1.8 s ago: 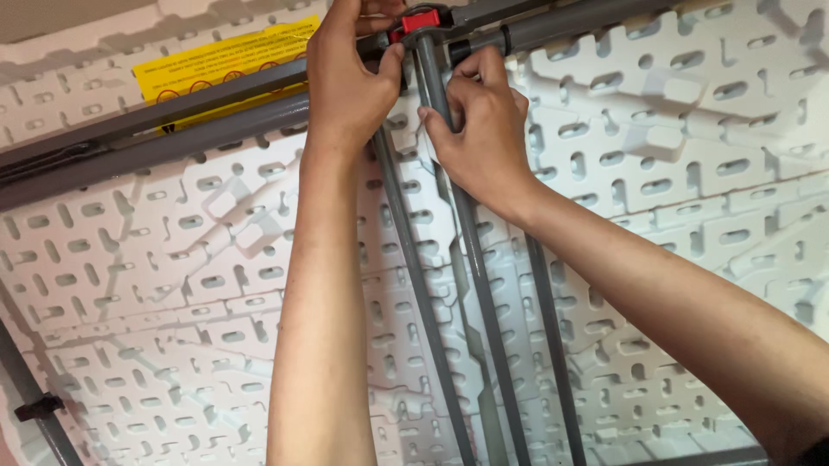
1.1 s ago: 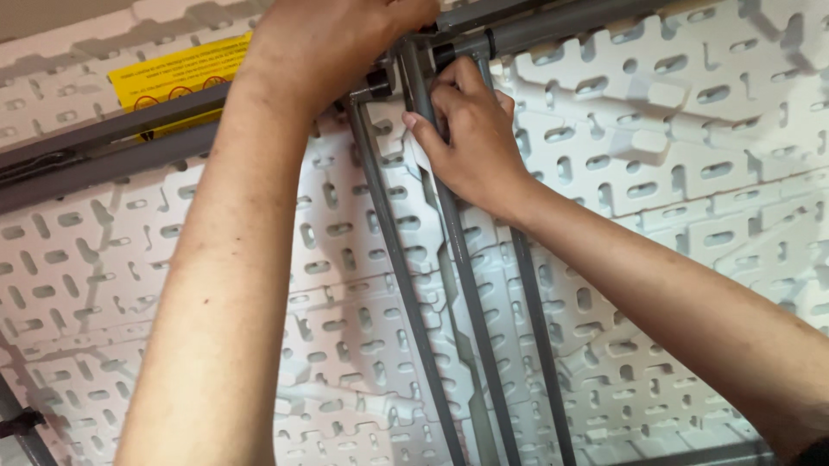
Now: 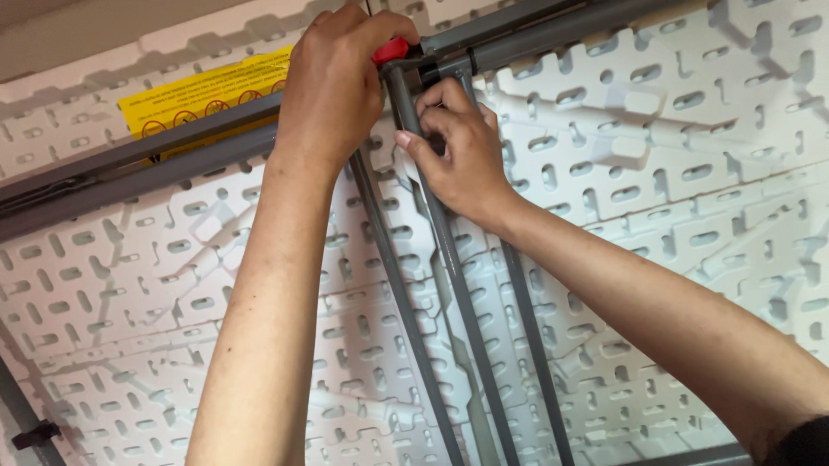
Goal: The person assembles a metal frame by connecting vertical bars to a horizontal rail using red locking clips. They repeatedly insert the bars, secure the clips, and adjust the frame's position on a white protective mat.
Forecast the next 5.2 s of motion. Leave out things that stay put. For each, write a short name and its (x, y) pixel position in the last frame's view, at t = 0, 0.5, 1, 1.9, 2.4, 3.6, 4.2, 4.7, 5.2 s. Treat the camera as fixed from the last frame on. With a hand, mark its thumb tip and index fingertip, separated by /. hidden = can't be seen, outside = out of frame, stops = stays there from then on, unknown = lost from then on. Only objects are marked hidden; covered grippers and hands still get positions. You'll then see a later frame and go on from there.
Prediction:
left hand: (362, 61)/(406, 32) (359, 88)/(395, 45) (358, 77)/(354, 58) (359, 88)/(356, 60) (360, 86)/(359, 57) (392, 80)/(385, 81) (402, 81)/(389, 75) (398, 79)/(387, 77) (406, 55)/(381, 75)
right hand: (401, 142)/(421, 151) (398, 141)/(419, 140) (401, 140)/(428, 144) (409, 149)/(428, 148) (411, 147)/(430, 144) (435, 231)/(435, 241) (427, 225)/(452, 231) stops

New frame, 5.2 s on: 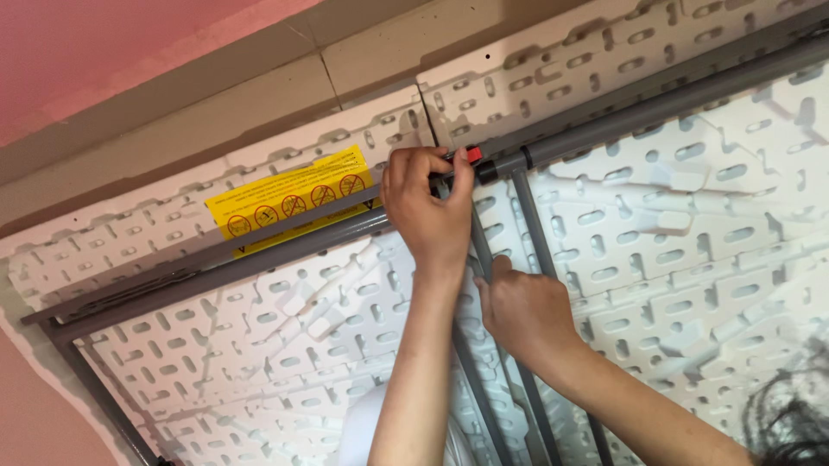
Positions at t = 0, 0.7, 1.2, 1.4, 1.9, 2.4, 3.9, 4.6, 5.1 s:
grey folding metal frame with red locking clip: (523, 362) (525, 374) (522, 374) (526, 371) (529, 366) (528, 363) (511, 368) (509, 359) (504, 338)
left hand: (466, 154)/(445, 175) (449, 159)/(430, 148) (449, 183)/(431, 154) (454, 183)/(440, 157) (455, 184)/(445, 160) (477, 182)/(448, 150) (445, 177)/(437, 152) (454, 162)/(438, 138) (466, 154)/(440, 134)
right hand: (480, 283)/(502, 287) (475, 284)/(509, 283) (488, 289)/(508, 295) (494, 290)/(504, 292) (504, 287)/(497, 312) (493, 291)/(512, 288) (475, 284)/(497, 287) (467, 267)/(489, 269) (469, 260)/(490, 263)

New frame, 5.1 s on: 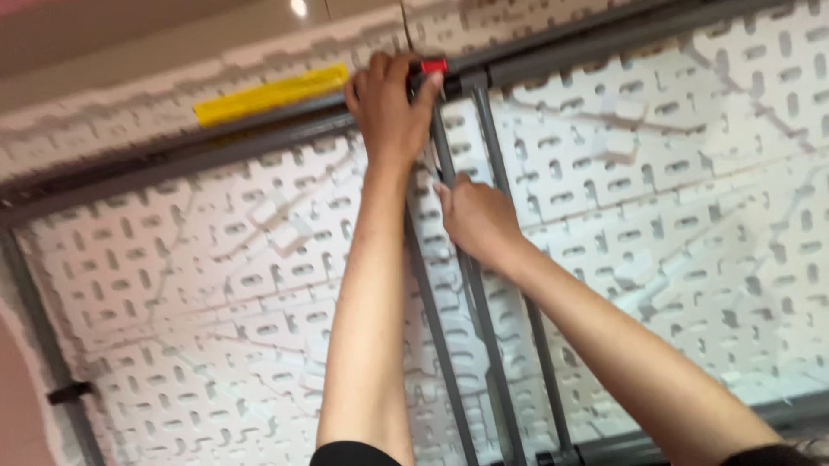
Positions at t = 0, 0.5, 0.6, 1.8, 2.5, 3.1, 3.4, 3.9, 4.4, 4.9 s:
grey folding metal frame with red locking clip: (469, 265) (485, 307) (492, 316) (479, 300) (476, 303) (475, 293) (470, 287) (476, 281) (478, 285) (477, 275)
left hand: (440, 77)/(419, 56) (449, 105)/(425, 84) (450, 121)/(428, 102) (420, 133)/(413, 128) (439, 129)/(414, 121) (400, 146)/(414, 118) (397, 131)/(388, 113) (406, 122)/(400, 108) (414, 128)/(404, 106) (449, 156)/(387, 87)
right hand: (439, 184)/(459, 197) (451, 221)/(469, 232) (453, 231)/(471, 241) (453, 232)/(456, 246) (440, 228)/(461, 237) (445, 110)/(440, 85) (441, 119)/(437, 98) (448, 114)/(449, 99) (436, 110)/(447, 101) (418, 110)/(446, 98)

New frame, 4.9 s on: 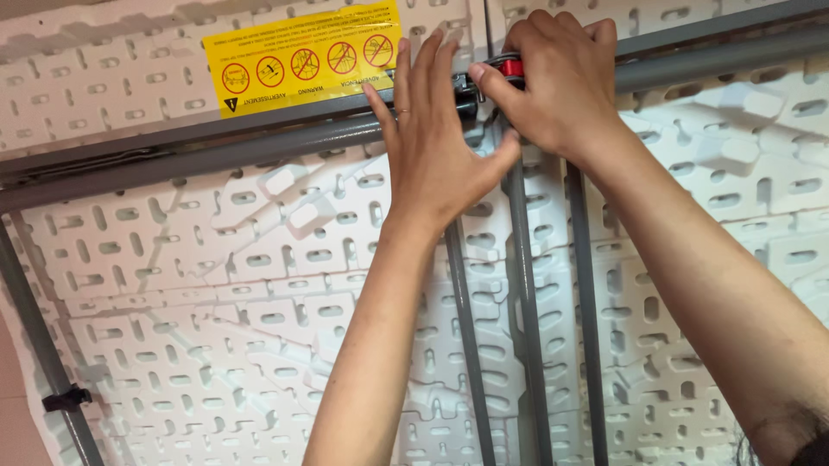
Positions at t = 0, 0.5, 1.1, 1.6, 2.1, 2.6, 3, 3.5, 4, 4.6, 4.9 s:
grey folding metal frame with red locking clip: (526, 291) (525, 296) (526, 301) (527, 303) (529, 303) (527, 304) (527, 306) (528, 309) (525, 313) stops
left hand: (512, 140)/(448, 40) (525, 157)/(461, 56) (524, 141)/(479, 50) (501, 91)/(480, 70) (501, 67)/(483, 56) (494, 61)/(489, 60) (499, 64)/(489, 62) (504, 64)/(492, 58) (502, 64)/(486, 59) (518, 102)/(487, 65) (514, 102)/(486, 65)
right hand: (479, 75)/(515, 65) (513, 57)/(512, 51) (517, 74)/(515, 61) (509, 64)/(520, 64) (511, 63)/(525, 36) (496, 227)/(525, 231) (492, 219)/(515, 229) (493, 224)/(502, 243) (489, 212)/(508, 232) (493, 213)/(510, 240) (490, 213)/(512, 234)

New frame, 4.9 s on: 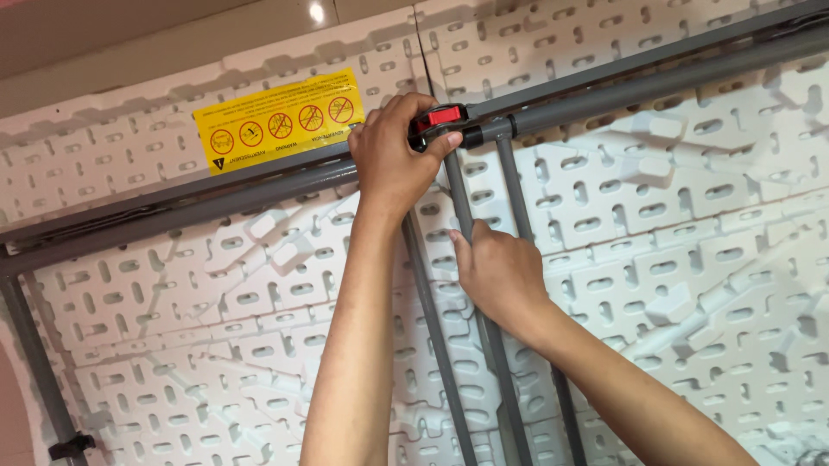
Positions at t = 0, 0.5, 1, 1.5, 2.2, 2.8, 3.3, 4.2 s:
grey folding metal frame with red locking clip: (492, 330) (491, 328) (493, 336) (489, 326) (485, 328) (486, 293) (490, 295) (493, 349)
left hand: (461, 141)/(433, 112) (459, 141)/(436, 114) (456, 139)/(431, 121) (451, 134)/(433, 111) (442, 112)/(430, 111) (450, 74)/(435, 74) (451, 75)/(439, 79) (443, 133)/(430, 130)
right hand: (453, 236)/(477, 254) (452, 232)/(466, 260) (453, 253)/(486, 253) (458, 261)/(479, 279) (450, 256)/(470, 275) (459, 235)/(481, 249) (459, 224)/(480, 241) (456, 283)/(475, 289)

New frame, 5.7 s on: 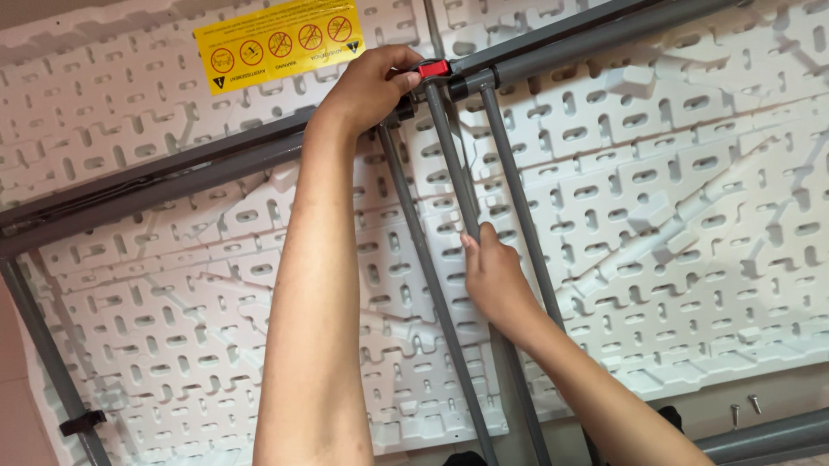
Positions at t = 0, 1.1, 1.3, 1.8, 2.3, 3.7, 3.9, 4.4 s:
right hand: (463, 236)/(475, 247) (471, 229)/(470, 258) (469, 231)/(472, 258) (470, 219)/(469, 250) (471, 221)/(472, 252) (468, 232)/(467, 260) (465, 234)/(466, 262) (459, 241)/(461, 266)

